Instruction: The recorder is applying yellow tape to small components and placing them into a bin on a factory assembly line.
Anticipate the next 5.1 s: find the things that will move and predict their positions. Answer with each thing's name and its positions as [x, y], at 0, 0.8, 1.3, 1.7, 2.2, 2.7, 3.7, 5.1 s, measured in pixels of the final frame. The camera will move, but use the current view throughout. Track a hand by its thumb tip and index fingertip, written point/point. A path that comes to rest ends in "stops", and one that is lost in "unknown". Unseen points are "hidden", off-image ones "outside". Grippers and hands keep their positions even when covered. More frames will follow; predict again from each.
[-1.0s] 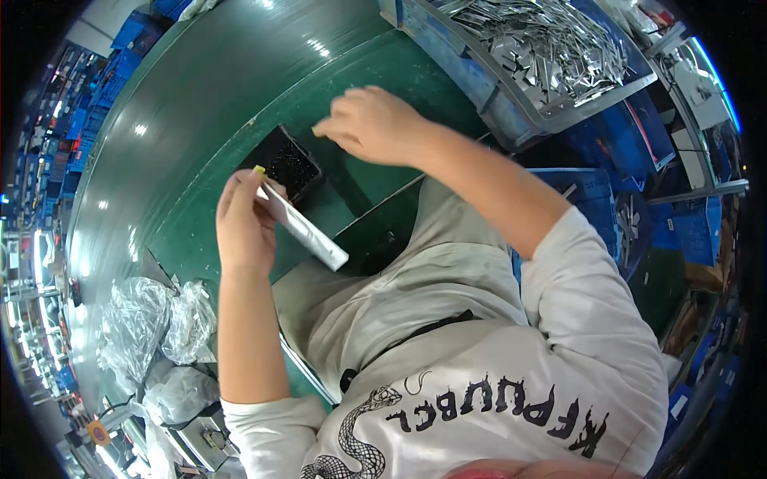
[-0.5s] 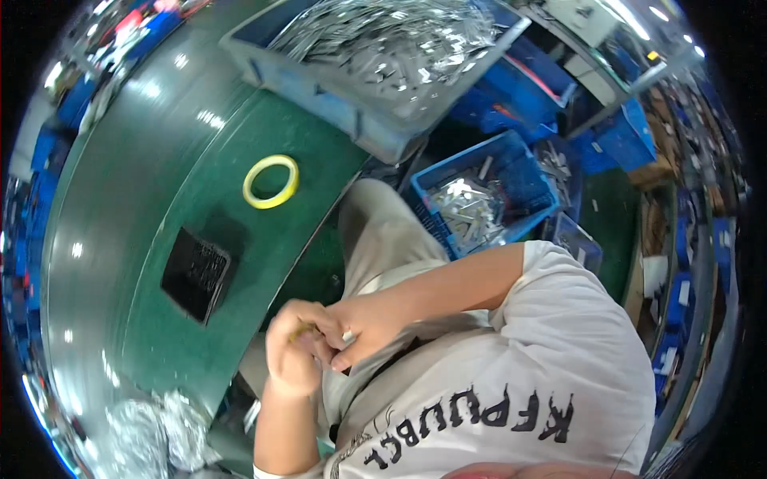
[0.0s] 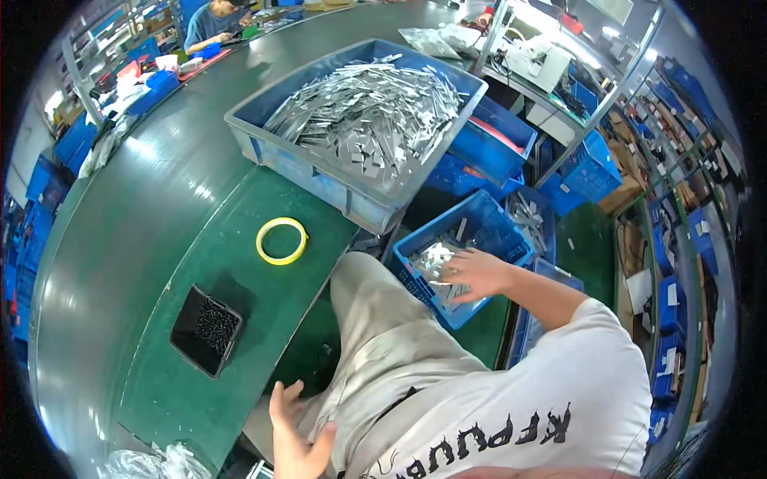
silver metal strip: hidden hidden [358, 123] [295, 293] [309, 399] [303, 400] [303, 414] [303, 421]
yellow tape roll: [282, 241] [282, 241] [282, 241] [282, 241] [282, 241] [286, 256] [313, 366] [317, 392]
left hand: [331, 426]/[279, 380] [315, 409]/[290, 385] [323, 410]/[306, 389] [315, 409]/[285, 386] [319, 406]/[322, 412] [310, 403]/[317, 407] [300, 406]/[306, 403] [296, 407]/[312, 414]
right hand: [450, 295]/[440, 282] [396, 156]/[406, 151] [384, 104]/[382, 99] [309, 284]/[281, 251] [295, 210]/[273, 210] [298, 222]/[274, 229] [334, 370]/[327, 362] [336, 406]/[327, 398]

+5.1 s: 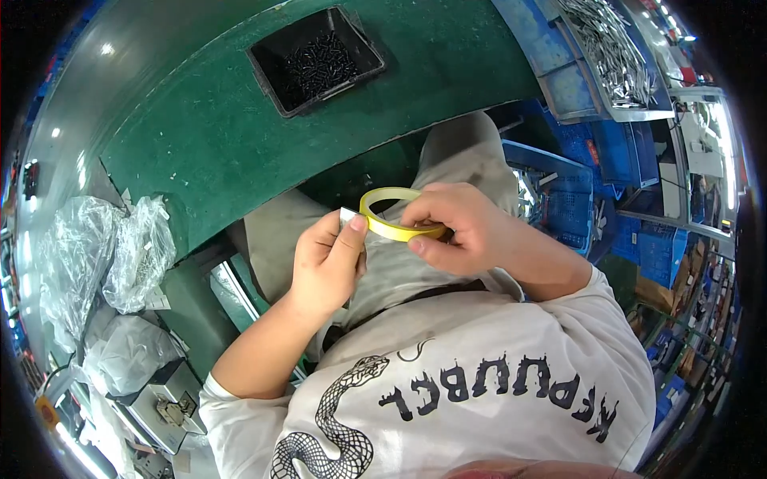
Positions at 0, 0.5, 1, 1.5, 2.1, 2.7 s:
silver metal strip: [350, 239] [354, 269] [336, 217] [348, 238] [341, 212] [330, 206]
yellow tape roll: [401, 214] [395, 204] [401, 189] [400, 190] [389, 202] [392, 196]
left hand: [357, 217]/[367, 237] [349, 226]/[361, 247] [351, 215]/[351, 198] [356, 218]/[355, 206] [353, 216]/[338, 196] [331, 199]/[339, 191]
right hand: [415, 246]/[410, 229] [401, 239]/[399, 221] [394, 226]/[383, 189] [396, 222]/[381, 185] [390, 224]/[372, 191] [400, 219]/[382, 198]

